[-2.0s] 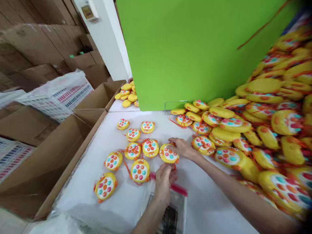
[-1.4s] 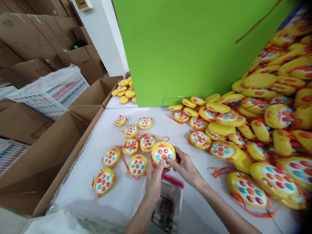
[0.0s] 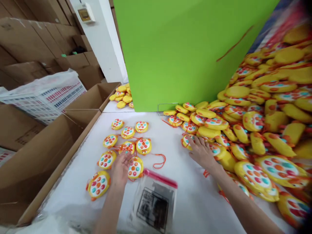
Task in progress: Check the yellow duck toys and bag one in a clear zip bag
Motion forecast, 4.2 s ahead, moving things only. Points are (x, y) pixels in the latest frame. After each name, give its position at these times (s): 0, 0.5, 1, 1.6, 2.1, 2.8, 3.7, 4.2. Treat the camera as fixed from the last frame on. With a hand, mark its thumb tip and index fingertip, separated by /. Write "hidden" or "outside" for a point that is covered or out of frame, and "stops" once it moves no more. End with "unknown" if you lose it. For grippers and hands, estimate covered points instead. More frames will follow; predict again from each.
yellow duck toy: (189, 141) (173, 151) (154, 163) (153, 170) (157, 177) (131, 156) (111, 138) (111, 138)
yellow duck toy: (237, 189) (237, 189) (237, 189) (237, 189) (237, 189) (237, 189) (207, 187) (196, 182)
left hand: (125, 152)/(125, 151) (147, 160)/(150, 158) (151, 162)/(150, 160) (151, 169)/(148, 161) (156, 170)/(155, 168) (131, 158)/(124, 154) (187, 181)/(181, 177) (192, 176)/(187, 176)

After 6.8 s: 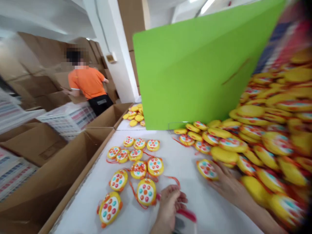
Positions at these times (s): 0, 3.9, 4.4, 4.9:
yellow duck toy: (207, 169) hidden (200, 167) (198, 179)

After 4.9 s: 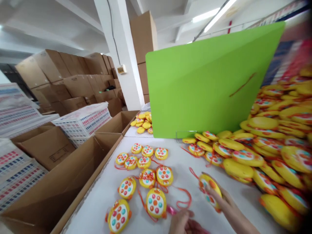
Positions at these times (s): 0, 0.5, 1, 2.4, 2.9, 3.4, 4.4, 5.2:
yellow duck toy: (210, 190) (189, 203) (187, 214) (192, 208) (192, 211) (192, 215) (185, 204) (188, 208)
right hand: (203, 185)/(200, 176) (199, 195)/(190, 193) (196, 205)/(187, 197) unknown

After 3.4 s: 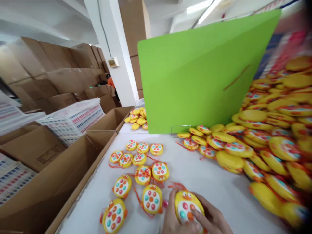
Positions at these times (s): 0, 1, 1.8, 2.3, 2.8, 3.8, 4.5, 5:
yellow duck toy: (189, 209) (181, 199) (184, 203) (183, 203) (185, 205) (149, 169) (152, 156) (152, 156)
yellow duck toy: (184, 135) (184, 135) (184, 135) (184, 135) (184, 135) (184, 135) (181, 128) (187, 194)
left hand: (198, 225)/(180, 186) (177, 194)/(170, 182) (187, 207)/(173, 184) (188, 211)/(172, 184) (190, 212)/(174, 185) (151, 173)/(148, 169) unknown
right hand: (192, 205)/(185, 193) (198, 208)/(188, 188) (197, 198)/(187, 188) (196, 201)/(187, 189) (197, 199)/(188, 191) (191, 167)/(189, 158) (183, 128)/(183, 130) (190, 180)/(182, 178)

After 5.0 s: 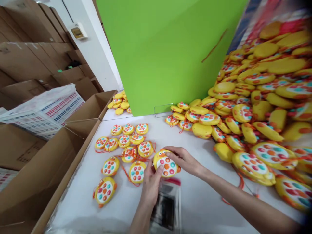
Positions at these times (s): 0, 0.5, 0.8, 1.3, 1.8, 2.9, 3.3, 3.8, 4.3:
yellow duck toy: (166, 163) (174, 177) (178, 191) (172, 190) (139, 152) stops
yellow duck toy: (294, 190) (294, 190) (294, 190) (294, 190) (303, 193) (214, 177) (201, 180) (118, 143) (118, 143)
yellow duck toy: hidden hidden hidden hidden hidden hidden hidden (205, 108) (190, 130)
left hand: (161, 163)/(159, 155) (186, 193)/(168, 170) (196, 216)/(172, 183) (193, 206)/(183, 193) (159, 166)/(163, 162) (222, 168)/(214, 164) (221, 182)/(199, 164) (151, 157)/(151, 155) unknown
right hand: (166, 153)/(161, 152) (183, 180)/(178, 175) (201, 208)/(188, 194) (219, 225)/(205, 203) (287, 196)/outside (248, 185)/(234, 168) (221, 172)/(211, 166) (202, 113)/(198, 107) (200, 125)/(197, 128)

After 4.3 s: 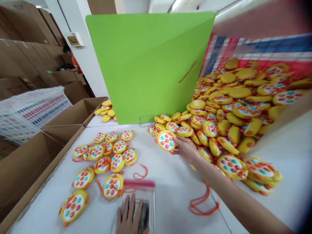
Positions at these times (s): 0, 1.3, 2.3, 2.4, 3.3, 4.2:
yellow duck toy: (166, 141) (128, 188) (109, 148) stops
yellow duck toy: (213, 175) (213, 175) (149, 185) (141, 190) (122, 161) (125, 149)
yellow duck toy: hidden (182, 131) (182, 131) (182, 131) (182, 131) (139, 162)
right hand: (172, 137)/(170, 139) (125, 189)/(128, 177) (146, 196)/(144, 168) (139, 198)/(136, 169) (164, 157)/(166, 149) (150, 166)/(143, 162)

